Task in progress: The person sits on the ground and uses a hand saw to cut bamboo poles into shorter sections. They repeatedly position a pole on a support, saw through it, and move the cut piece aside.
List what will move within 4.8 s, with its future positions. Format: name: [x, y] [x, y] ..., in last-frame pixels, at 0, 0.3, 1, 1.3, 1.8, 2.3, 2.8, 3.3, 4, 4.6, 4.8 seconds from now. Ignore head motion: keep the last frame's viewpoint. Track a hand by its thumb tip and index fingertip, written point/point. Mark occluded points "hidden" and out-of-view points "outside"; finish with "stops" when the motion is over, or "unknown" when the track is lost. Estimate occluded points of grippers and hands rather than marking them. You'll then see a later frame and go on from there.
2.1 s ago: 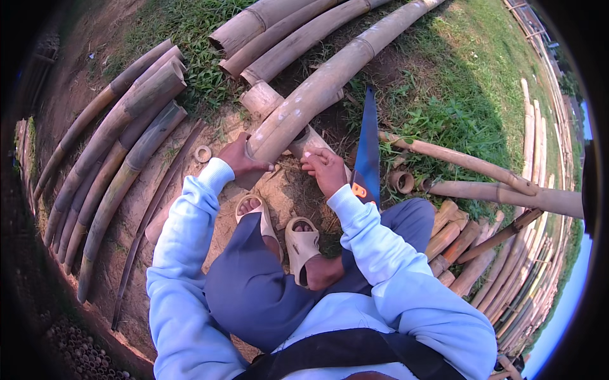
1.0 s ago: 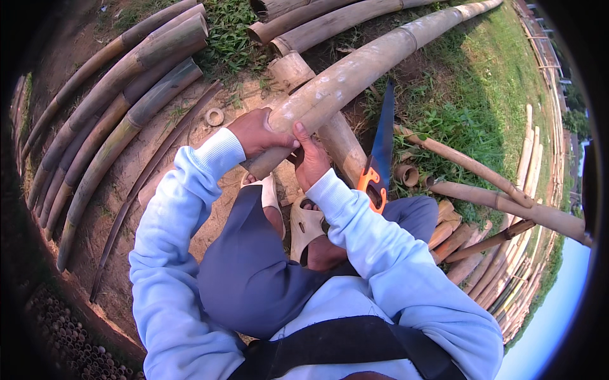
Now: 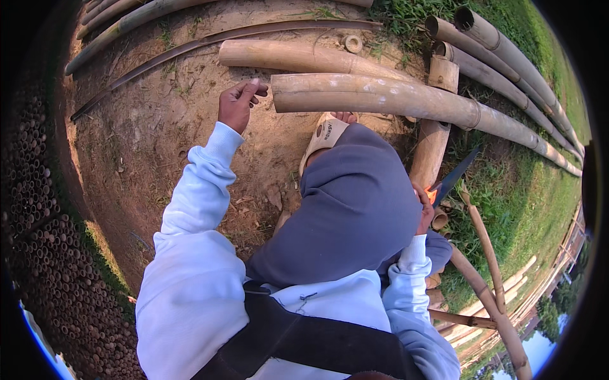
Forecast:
long bamboo pole with white spots: [453, 108] [458, 110] [456, 109] [456, 106] [452, 102] [451, 102] [455, 107] [463, 107] [457, 109] [453, 111] [459, 119]
left hand: [259, 81]/[263, 86] [286, 90]/[286, 93] [324, 91]/[296, 59] [330, 86]/[311, 66] [346, 88]/[331, 62] [380, 91]/[360, 68] [385, 95]/[369, 66] [394, 95]/[383, 66] [389, 96]/[370, 68] [391, 118]/[387, 84] [394, 124]/[393, 90]
right hand: [411, 191]/[412, 183] [425, 198]/[434, 194] [405, 200]/[419, 200] [400, 200]/[413, 198] [397, 197]/[409, 196] [420, 187]/[429, 185] [417, 172]/[425, 168] [421, 190]/[429, 184] [414, 174]/[420, 167] [427, 102]/[418, 100] [433, 109]/[420, 105]

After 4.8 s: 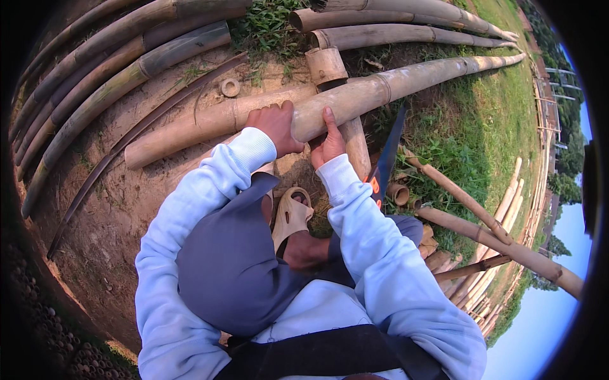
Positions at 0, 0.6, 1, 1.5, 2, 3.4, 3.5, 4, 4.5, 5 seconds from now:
long bamboo pole with white spots: [371, 92] [327, 95] [329, 93] [334, 93] stops
hand saw with orange handle: [385, 163] [385, 163] [384, 170] [431, 196] [309, 196] [306, 195] [287, 154] [286, 161] [280, 150] [315, 223]
left hand: [297, 147]/[282, 113] [243, 157]/[231, 114] [213, 163]/[192, 117] [203, 156]/[195, 128] [213, 169]/[196, 133] stops
right hand: [328, 108]/[319, 108] [333, 190]/[343, 170] [346, 198]/[361, 187] [405, 249]/[405, 252] [327, 246]/[330, 236] [324, 249]/[325, 238] [310, 211]/[311, 203] [303, 224]/[308, 225] [300, 212]/[302, 208] [331, 272]/[333, 261]

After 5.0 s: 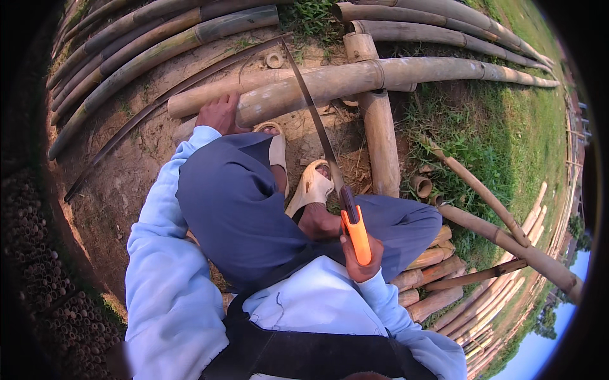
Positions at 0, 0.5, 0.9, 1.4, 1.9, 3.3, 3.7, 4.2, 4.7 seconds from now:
hand saw with orange handle: [333, 166] [334, 167] [316, 114] [333, 159] [333, 151] [333, 160] [339, 174] stops
left hand: [247, 128]/[236, 94] [247, 128]/[236, 94] [278, 119]/[267, 78] [283, 110]/[271, 85] stops
right hand: [343, 229]/[347, 216] [344, 229]/[346, 217] [327, 179]/[330, 175] [346, 225]/[346, 216] [345, 217]/[346, 207] [342, 220]/[344, 210] [352, 239]/[353, 230] [353, 245]/[353, 232] [351, 240]/[353, 228]

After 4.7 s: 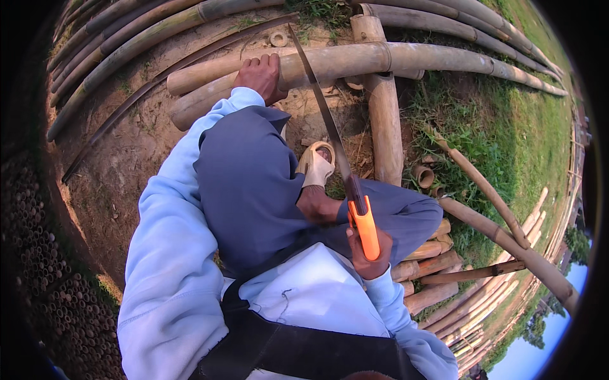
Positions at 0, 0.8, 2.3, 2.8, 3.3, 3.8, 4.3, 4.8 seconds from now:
hand saw with orange handle: [341, 157] [336, 135] [312, 69] [313, 75] [318, 91] [332, 130] [342, 158] [345, 166]
right hand: [349, 225]/[352, 213] [347, 212]/[349, 201] [317, 128]/[321, 127] [324, 135]/[328, 137] [327, 148]/[331, 150] [343, 197]/[345, 188] [350, 223]/[353, 210] [354, 234]/[357, 223]

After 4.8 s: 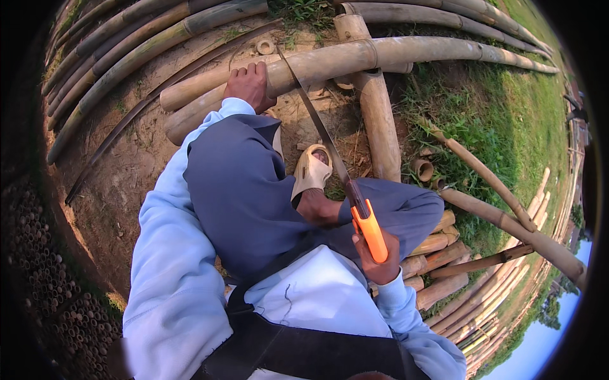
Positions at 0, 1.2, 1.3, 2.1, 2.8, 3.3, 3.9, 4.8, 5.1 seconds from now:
long bamboo pole with white spots: [361, 55] [361, 58] [359, 58] [379, 52] [370, 54] [375, 52] [371, 54] [360, 56] [360, 55]
hand saw with orange handle: [340, 166] [314, 119] [304, 97] [305, 94] [318, 128] [303, 94] [303, 96] [313, 117] [314, 117]
left hand: [270, 99]/[260, 70] [268, 101]/[258, 75] [269, 101]/[259, 75] [255, 103]/[243, 76] stops
right hand: [355, 234]/[357, 222] [334, 191]/[337, 180] [323, 160]/[331, 152] [309, 146]/[316, 142] [330, 193]/[333, 181] [310, 151]/[316, 145] [312, 153]/[317, 148] [324, 176]/[328, 169] [329, 178]/[332, 172]

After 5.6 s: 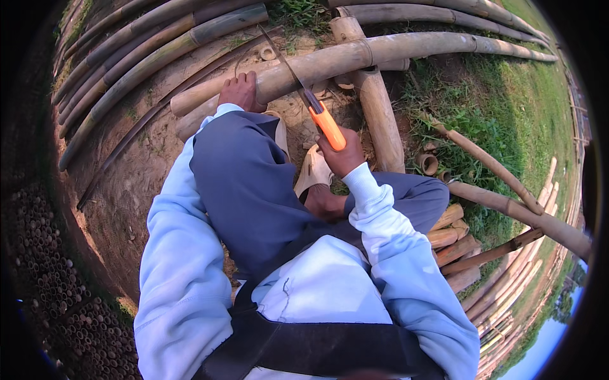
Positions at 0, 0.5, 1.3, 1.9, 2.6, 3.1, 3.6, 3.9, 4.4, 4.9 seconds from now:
hand saw with orange handle: [302, 91] [297, 80] [322, 134] [325, 139] [304, 97] [316, 119] [328, 141] [307, 101] [297, 89] [300, 93]
right hand: [319, 145]/[324, 145] [312, 133]/[319, 134] [336, 190]/[339, 182] [337, 193]/[339, 183] [323, 153]/[328, 150] [331, 174]/[333, 169] [347, 199]/[348, 191] [323, 161]/[328, 159] [315, 140]/[319, 138] [319, 149]/[323, 146]

